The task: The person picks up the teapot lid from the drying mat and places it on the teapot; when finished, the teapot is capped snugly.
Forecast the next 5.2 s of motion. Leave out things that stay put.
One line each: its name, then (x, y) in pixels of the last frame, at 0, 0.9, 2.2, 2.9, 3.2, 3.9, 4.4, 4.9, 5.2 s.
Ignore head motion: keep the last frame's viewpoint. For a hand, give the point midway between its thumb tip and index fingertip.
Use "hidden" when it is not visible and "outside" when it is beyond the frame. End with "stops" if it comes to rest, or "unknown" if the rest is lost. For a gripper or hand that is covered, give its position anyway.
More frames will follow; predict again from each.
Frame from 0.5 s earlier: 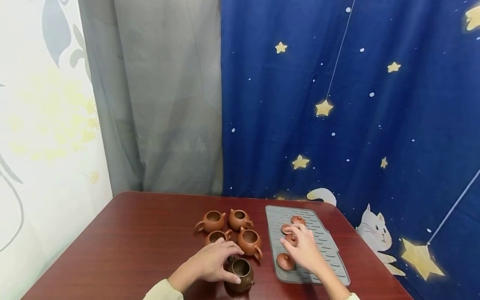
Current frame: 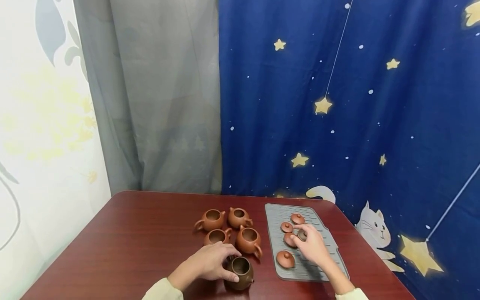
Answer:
dark brown teapot lid: (303, 235) (304, 236) (304, 236) (303, 235) (298, 234) (283, 239) (271, 246) (260, 253) (256, 255)
right hand: (288, 233) (302, 233) (302, 237) (301, 235) (296, 233) (280, 238) (269, 246) (257, 253) (253, 256)

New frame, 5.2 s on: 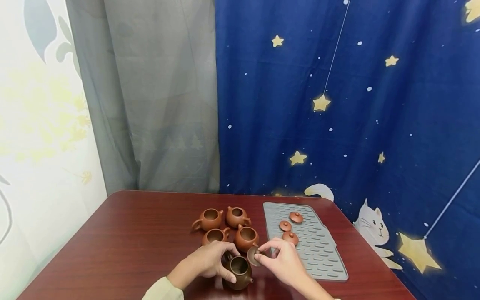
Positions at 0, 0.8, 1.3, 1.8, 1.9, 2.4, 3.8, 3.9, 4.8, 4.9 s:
dark brown teapot lid: (254, 256) (245, 262) (243, 262) (239, 265) stops
left hand: (233, 272) (233, 272) (233, 272) (232, 272) (234, 272) (233, 272) (233, 270) (233, 271) (220, 241) (219, 239)
right hand: (251, 256) (243, 261) (240, 261) (234, 264) (235, 264) (234, 261) (235, 262) (234, 263) (261, 248) (264, 248)

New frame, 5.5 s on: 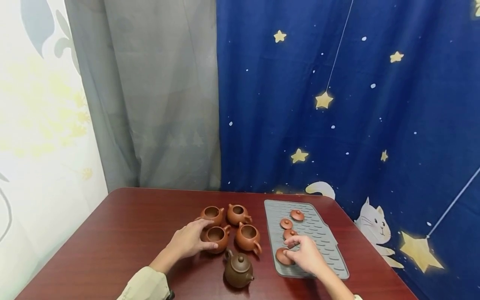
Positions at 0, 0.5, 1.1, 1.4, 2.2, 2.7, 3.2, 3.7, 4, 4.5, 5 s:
reddish clay teapot lid: (284, 256) (284, 255) (283, 254) (278, 249) (258, 244) (254, 241) (247, 239) (240, 236) (238, 235) (233, 234) (230, 234)
right hand: (280, 250) (281, 255) (280, 253) (274, 248) (256, 241) (250, 238) (243, 234) (236, 232) (233, 232) (228, 232) (224, 232)

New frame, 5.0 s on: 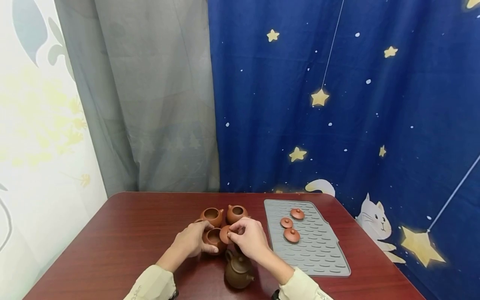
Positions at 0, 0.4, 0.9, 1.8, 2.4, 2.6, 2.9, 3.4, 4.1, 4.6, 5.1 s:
reddish clay teapot lid: (227, 234) (226, 232) (222, 231) (217, 232) (215, 233) stops
right hand: (223, 233) (222, 230) (219, 229) (214, 230) stops

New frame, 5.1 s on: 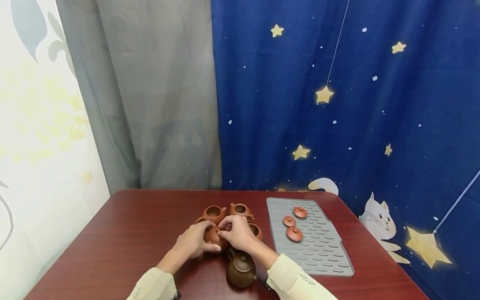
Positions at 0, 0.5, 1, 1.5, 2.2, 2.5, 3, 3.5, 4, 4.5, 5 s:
left hand: (214, 239) (213, 238) (214, 234) (227, 229) (238, 231) (240, 233) (242, 234) (245, 232) stops
right hand: (214, 232) (220, 232) (231, 231) (246, 230) (264, 231) (272, 232) (283, 233) (291, 232) stops

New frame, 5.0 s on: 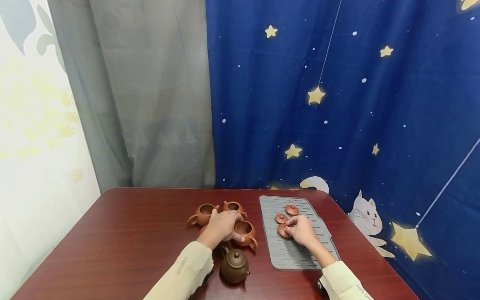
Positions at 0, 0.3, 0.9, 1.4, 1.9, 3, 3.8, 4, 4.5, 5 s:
reddish clay teapot lid: (285, 231) (282, 230) (272, 227) (267, 228) (263, 226) (248, 224) (244, 225) stops
right hand: (282, 228) (280, 228) (269, 225) (265, 226) (260, 224) (246, 222) (242, 222) stops

